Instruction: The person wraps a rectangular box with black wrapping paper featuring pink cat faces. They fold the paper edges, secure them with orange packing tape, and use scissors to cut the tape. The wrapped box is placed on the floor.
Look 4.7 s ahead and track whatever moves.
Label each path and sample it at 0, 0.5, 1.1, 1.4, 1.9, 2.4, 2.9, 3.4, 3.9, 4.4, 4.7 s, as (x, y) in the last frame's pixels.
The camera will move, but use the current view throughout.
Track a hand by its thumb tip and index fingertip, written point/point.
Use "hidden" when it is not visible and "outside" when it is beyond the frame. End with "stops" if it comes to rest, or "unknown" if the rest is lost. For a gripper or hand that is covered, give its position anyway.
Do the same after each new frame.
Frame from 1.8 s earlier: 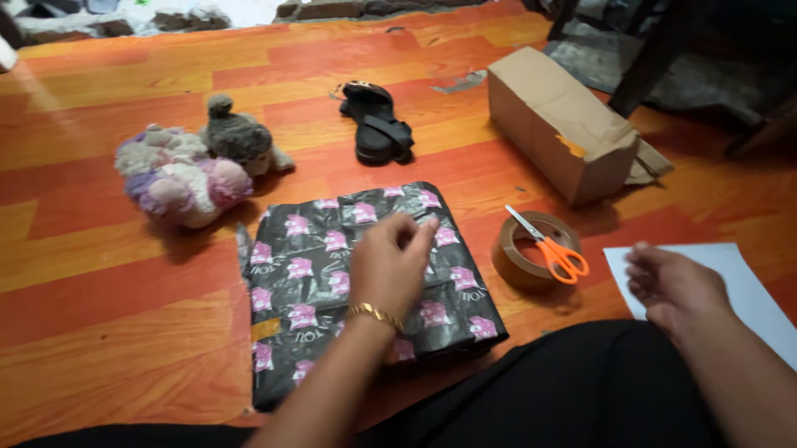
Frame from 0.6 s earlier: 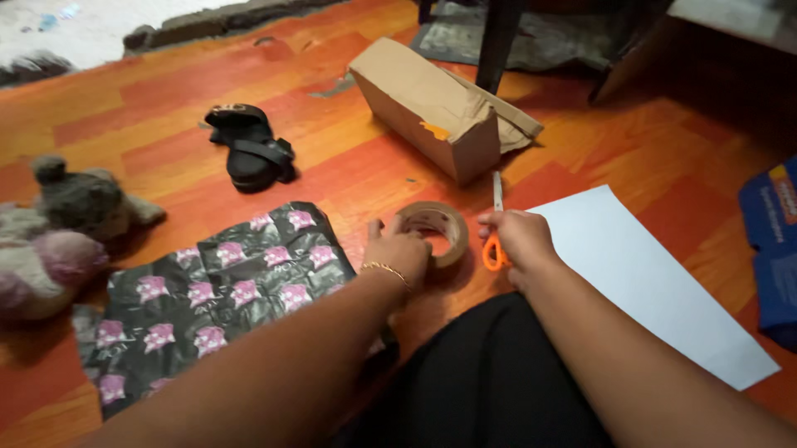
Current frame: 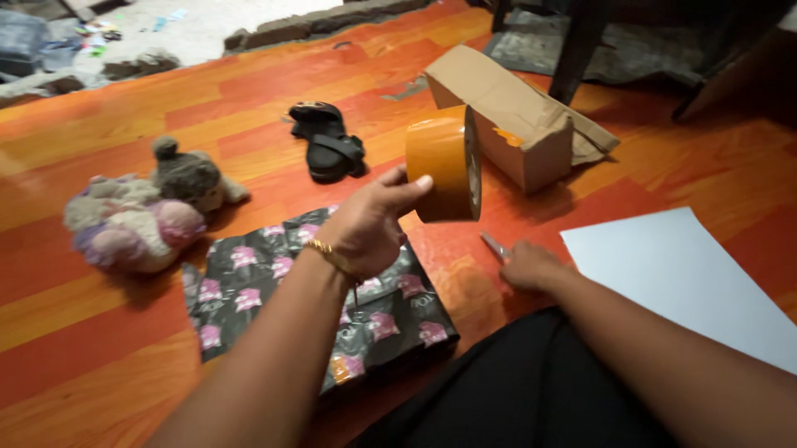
orange packing tape roll: (443, 165) (351, 218) (318, 260) (306, 252) (277, 296) (228, 409) (171, 433) outside outside outside outside
orange-handled scissors: (501, 251) (482, 314) stops
left hand: (422, 181)/(426, 164) (314, 165)/(339, 177) (256, 196)/(287, 210) (265, 240)/(288, 236) (244, 342)/(203, 239) outside/(267, 328) outside/(217, 339) outside/(187, 404) outside/(176, 385) outside/(161, 424) outside/(146, 437)
right hand: (502, 268)/(515, 264) (456, 227)/(414, 204) (380, 294)/(348, 239) (307, 326)/(314, 211) (334, 313)/(314, 225) (352, 398)/(284, 289) (342, 367)/(280, 242) (352, 429)/(248, 279) (341, 429)/(243, 277) (333, 390)/(257, 273) (333, 371)/(271, 281)

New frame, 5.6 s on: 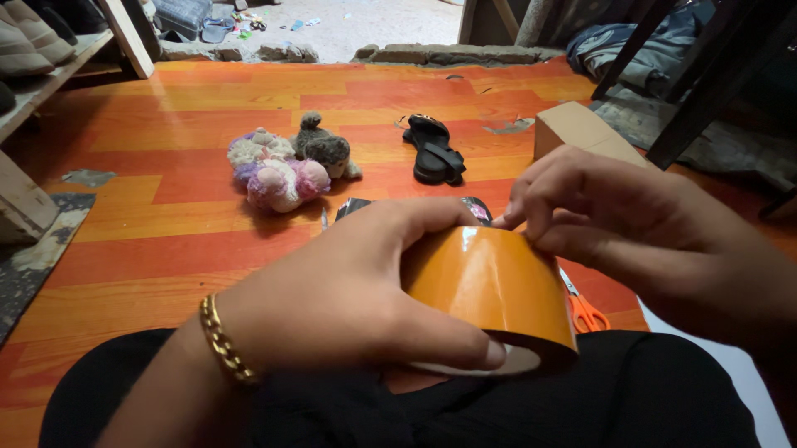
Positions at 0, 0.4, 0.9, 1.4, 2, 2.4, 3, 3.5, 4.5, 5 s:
orange packing tape roll: (489, 296) (498, 304) (461, 270) (470, 269) (473, 268) (471, 277) (461, 289) (457, 294) (449, 290) (457, 290)
left hand: (496, 359)/(487, 279) (470, 345)/(496, 266) (478, 318)/(453, 239) (488, 305)/(461, 240) (470, 302)/(453, 248) (469, 308)/(450, 260) (468, 327)/(447, 272) (466, 328)/(443, 272) (461, 322)/(435, 271) (472, 323)/(438, 277)
right hand: (544, 238)/(520, 223) (558, 222)/(540, 225) (553, 198)/(535, 222) (510, 227)/(516, 234) (508, 237)/(497, 242) (501, 246)/(488, 252) (507, 256)/(493, 266) (511, 260)/(488, 272) (506, 256)/(494, 267) (501, 249)/(495, 266)

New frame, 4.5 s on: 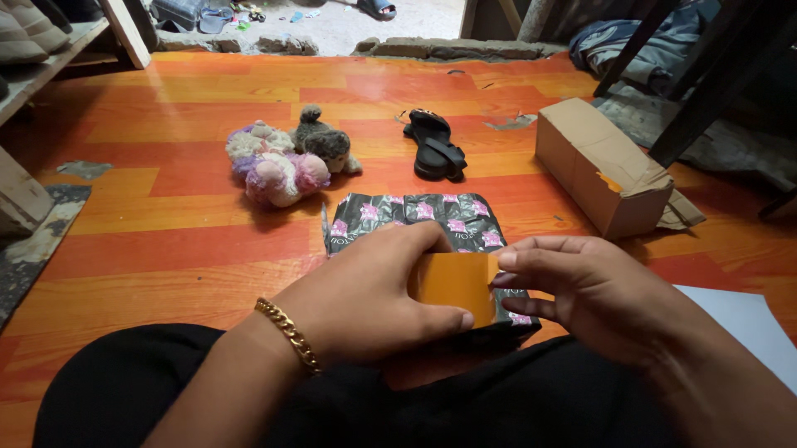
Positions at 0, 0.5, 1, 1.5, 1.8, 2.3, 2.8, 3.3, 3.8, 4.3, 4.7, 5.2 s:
orange packing tape roll: (452, 287) (460, 287) (443, 273) (449, 287) (451, 287) (450, 275) (454, 273) (463, 279) (479, 282) (472, 274) stops
left hand: (464, 321)/(438, 268) (475, 321)/(441, 274) (476, 299)/(419, 262) (487, 329)/(425, 271) (483, 331)/(427, 278) (481, 306)/(425, 268) (480, 307)/(429, 268) (479, 312)/(430, 278) (501, 320)/(441, 281) (500, 314)/(437, 270) (503, 312)/(432, 265) (504, 311)/(430, 272)
right hand: (509, 253)/(497, 265) (505, 246)/(498, 263) (499, 297)/(491, 271) (498, 293)/(491, 275) (495, 291)/(490, 270) (503, 286)/(497, 253) (510, 284)/(504, 249) (508, 291)/(498, 258) (522, 290)/(510, 258) (519, 284)/(507, 248) (522, 282)/(514, 247) (516, 272)/(505, 258)

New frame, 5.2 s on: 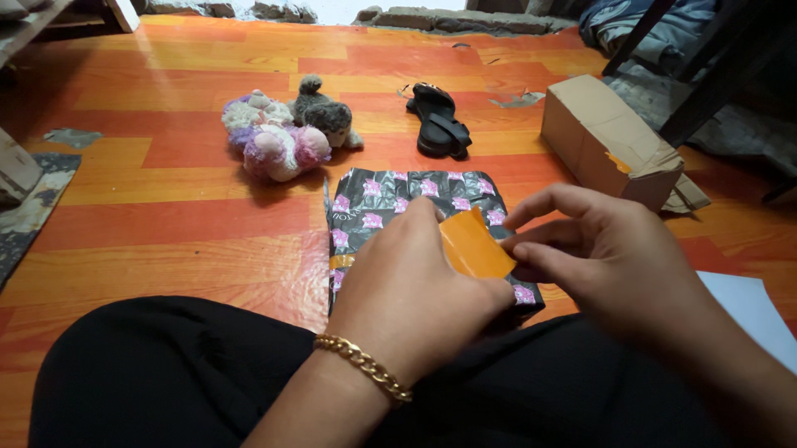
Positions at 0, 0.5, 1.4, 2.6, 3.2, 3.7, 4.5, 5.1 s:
orange packing tape roll: (474, 246) (471, 243) (474, 256) (454, 250) (461, 260) (466, 259) (463, 258) (475, 267)
left hand: (511, 290)/(433, 249) (500, 282)/(430, 233) (501, 306)/(434, 256) (485, 292)/(420, 248) (485, 304)/(424, 266) (495, 307)/(436, 255) (481, 297)/(427, 251) (496, 309)/(443, 260)
right hand: (521, 250)/(510, 236) (528, 258)/(518, 241) (527, 276)/(526, 270) (529, 257)/(515, 259) (517, 273)/(517, 270) (514, 257)/(514, 256) (520, 237)/(511, 239) (505, 245)/(505, 248)

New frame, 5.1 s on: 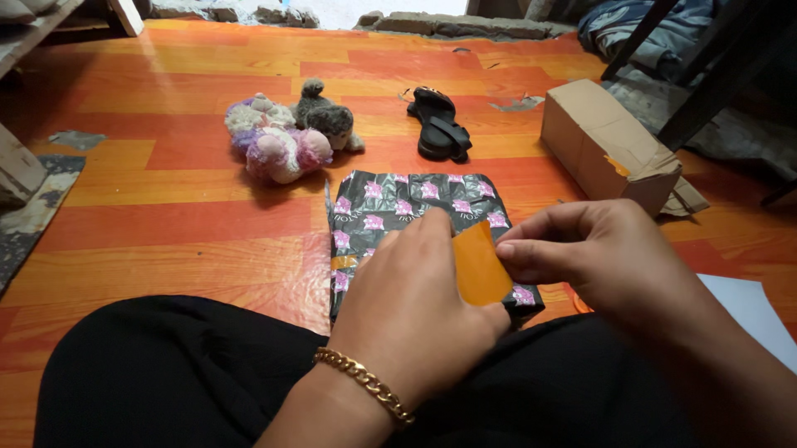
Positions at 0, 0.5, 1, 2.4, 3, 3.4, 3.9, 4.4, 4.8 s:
orange packing tape roll: (478, 265) (481, 267) (485, 276) (479, 284) (462, 284) (454, 280) (468, 289) (465, 289) (459, 287)
left hand: (499, 306)/(447, 258) (497, 306)/(449, 258) (496, 318)/(451, 269) (490, 331)/(456, 264) (469, 336)/(444, 262) (456, 325)/(425, 267) (471, 329)/(434, 280) (468, 335)/(437, 271) (462, 346)/(435, 278)
right hand: (507, 244)/(508, 247) (509, 247)/(510, 250) (508, 251)/(510, 254) (518, 260)/(521, 273) (516, 255)/(508, 273) (516, 248)/(509, 259) (489, 270)/(501, 280) (511, 277)/(520, 285) (519, 272)/(518, 282)

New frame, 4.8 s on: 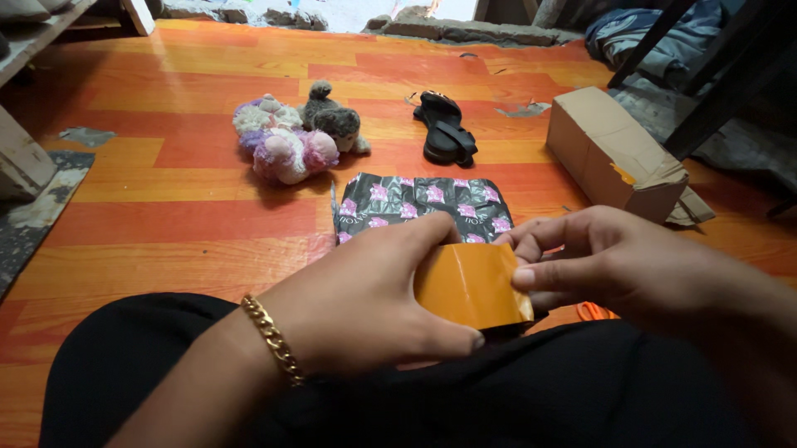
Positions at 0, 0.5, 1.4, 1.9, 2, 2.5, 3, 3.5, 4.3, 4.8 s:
orange packing tape roll: (463, 289) (455, 287) (440, 293) (426, 295) (425, 295) (410, 291) (417, 277) (454, 248) (483, 254) (457, 259)
left hand: (467, 345)/(441, 279) (460, 348)/(451, 259) (444, 358)/(448, 262) (429, 363)/(435, 265) (425, 363)/(432, 268) (397, 358)/(412, 271) (379, 328)/(400, 257) (443, 295)/(432, 211) (520, 291)/(474, 235) (489, 302)/(462, 227)
right hand: (523, 277)/(521, 286) (522, 274)/(540, 285) (524, 278)/(538, 276) (522, 279)/(533, 277) (523, 280)/(536, 277) (545, 271)/(553, 268) (556, 240)/(557, 247) (555, 191)/(557, 207) (562, 211)/(568, 218) (552, 235)/(556, 249)

